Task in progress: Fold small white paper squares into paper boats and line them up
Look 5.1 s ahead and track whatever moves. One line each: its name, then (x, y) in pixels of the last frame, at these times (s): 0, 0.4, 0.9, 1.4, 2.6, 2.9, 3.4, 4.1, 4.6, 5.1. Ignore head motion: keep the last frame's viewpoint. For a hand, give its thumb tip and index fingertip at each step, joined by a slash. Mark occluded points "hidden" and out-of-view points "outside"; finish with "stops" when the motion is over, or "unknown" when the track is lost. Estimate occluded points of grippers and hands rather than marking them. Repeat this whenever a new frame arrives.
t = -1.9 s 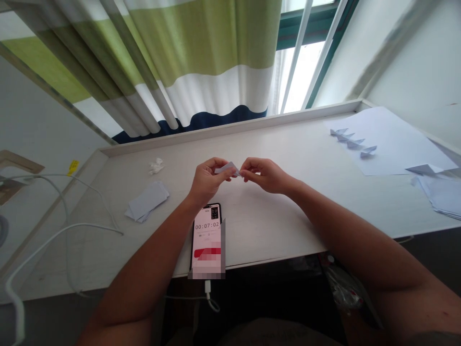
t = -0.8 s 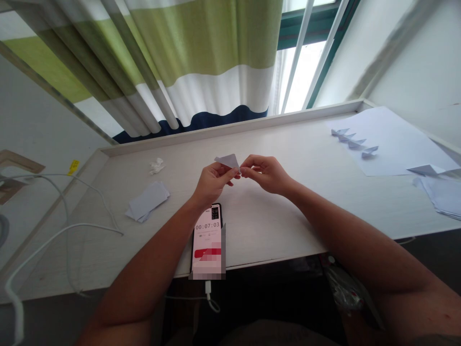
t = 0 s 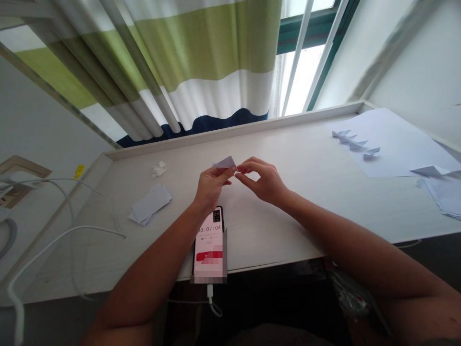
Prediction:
small folded white paper: (226, 164) (231, 164) (234, 164) (236, 165) (236, 163) (237, 163) (235, 163) (236, 161) (237, 162) (236, 165)
left hand: (239, 167)/(234, 170) (239, 169)/(234, 168) (238, 169)/(231, 163) (231, 166)/(226, 165) (228, 165)/(226, 163) (229, 166)/(227, 166) (227, 163)/(225, 164) (231, 163)/(227, 161) (230, 164)/(228, 166) (233, 173)/(225, 167)
right hand: (235, 175)/(236, 175) (241, 169)/(242, 172) (237, 170)/(246, 175) (240, 169)/(246, 174) (242, 167)/(243, 171) stops

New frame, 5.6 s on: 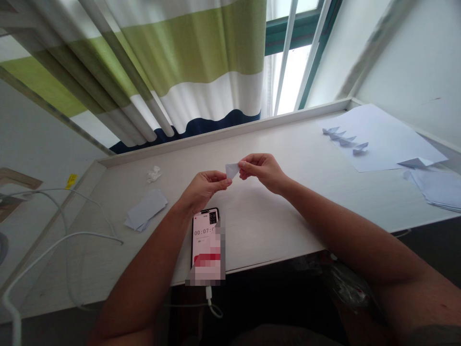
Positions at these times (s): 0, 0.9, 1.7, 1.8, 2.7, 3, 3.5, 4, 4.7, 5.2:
left hand: (235, 183)/(230, 181) (241, 177)/(229, 173) (232, 178)/(231, 164) (230, 177)/(231, 166) (230, 174)/(235, 170) (227, 171)/(231, 167) (237, 174)/(227, 162) (237, 174)/(219, 158) (235, 175)/(229, 171) (232, 172)/(232, 175)
right hand: (237, 163)/(238, 167) (233, 172)/(231, 166) (234, 176)/(230, 176) (233, 177)/(230, 175) (236, 173)/(232, 173) (236, 175)/(230, 175) (230, 170)/(238, 171) (230, 173)/(233, 174) (238, 158)/(243, 163) (232, 180)/(227, 177)

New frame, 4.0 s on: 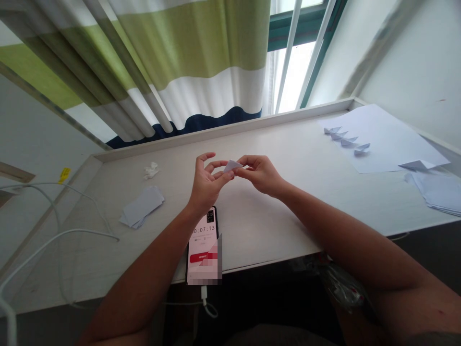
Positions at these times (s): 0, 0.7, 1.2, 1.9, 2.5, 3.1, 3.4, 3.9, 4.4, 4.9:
left hand: (236, 172)/(217, 156) (233, 173)/(227, 169) (230, 170)/(231, 173) (235, 171)/(235, 165) (236, 172)/(228, 171) (235, 170)/(229, 168) (234, 169)/(225, 168) (233, 170)/(226, 170) (234, 170)/(231, 169) (233, 170)/(228, 161)
right hand: (228, 171)/(232, 172) (237, 156)/(243, 162) (231, 178)/(225, 175) (232, 171)/(237, 176) (232, 170)/(232, 172) (232, 168)/(232, 172) (233, 168)/(232, 170) (229, 169)/(235, 168) (230, 172)/(234, 169) (230, 172)/(229, 170)

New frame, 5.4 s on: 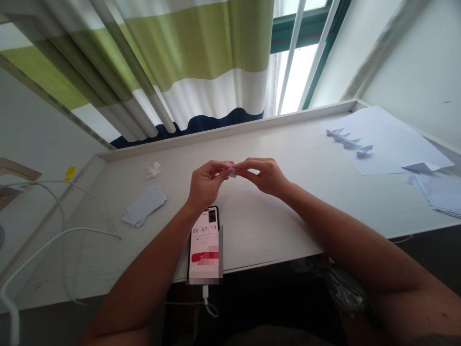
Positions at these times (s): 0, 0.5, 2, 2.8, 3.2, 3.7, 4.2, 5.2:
left hand: (235, 169)/(231, 168) (235, 169)/(232, 168) (235, 169)/(229, 168) (241, 177)/(236, 163) (238, 174)/(236, 163) (240, 176)/(238, 168) (238, 174)/(240, 172) (232, 171)/(230, 170)
right hand: (235, 173)/(231, 173) (235, 172)/(235, 176) (232, 169)/(235, 173) (236, 165)/(236, 165) (235, 171)/(233, 166) (232, 173)/(233, 170) stops

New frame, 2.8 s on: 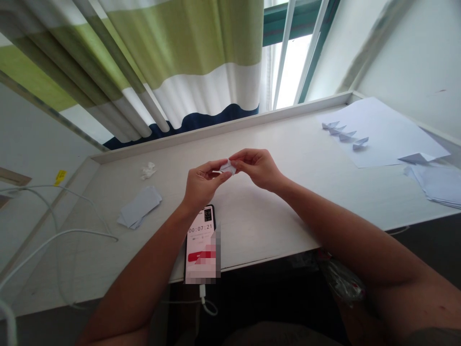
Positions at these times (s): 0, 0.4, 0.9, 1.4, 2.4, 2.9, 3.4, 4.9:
left hand: (234, 174)/(229, 160) (231, 171)/(229, 160) (233, 173)/(232, 166) (231, 172)/(233, 170) (224, 168)/(223, 168) (227, 167)/(223, 162) (230, 170)/(223, 159) (235, 179)/(231, 187)
right hand: (228, 163)/(229, 162) (228, 169)/(226, 163) (224, 171)/(227, 168) (225, 170)/(228, 169) (227, 170)/(225, 168) (227, 169)/(225, 169) (226, 170)/(226, 168) (225, 172)/(228, 177)

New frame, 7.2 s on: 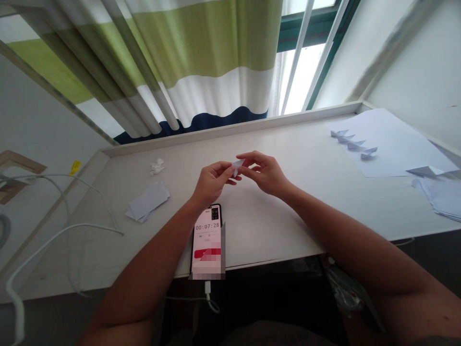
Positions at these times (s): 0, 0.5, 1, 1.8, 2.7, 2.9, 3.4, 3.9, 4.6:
left hand: (239, 167)/(239, 169) (240, 170)/(240, 166) (242, 172)/(241, 167) (237, 165)/(236, 166) (247, 175)/(242, 167) (245, 172)/(242, 169) stops
right hand: (236, 169)/(234, 161) (235, 170)/(236, 169) (236, 171)/(238, 168) (239, 173)/(232, 175) (236, 170)/(241, 176) (237, 169)/(241, 174) stops

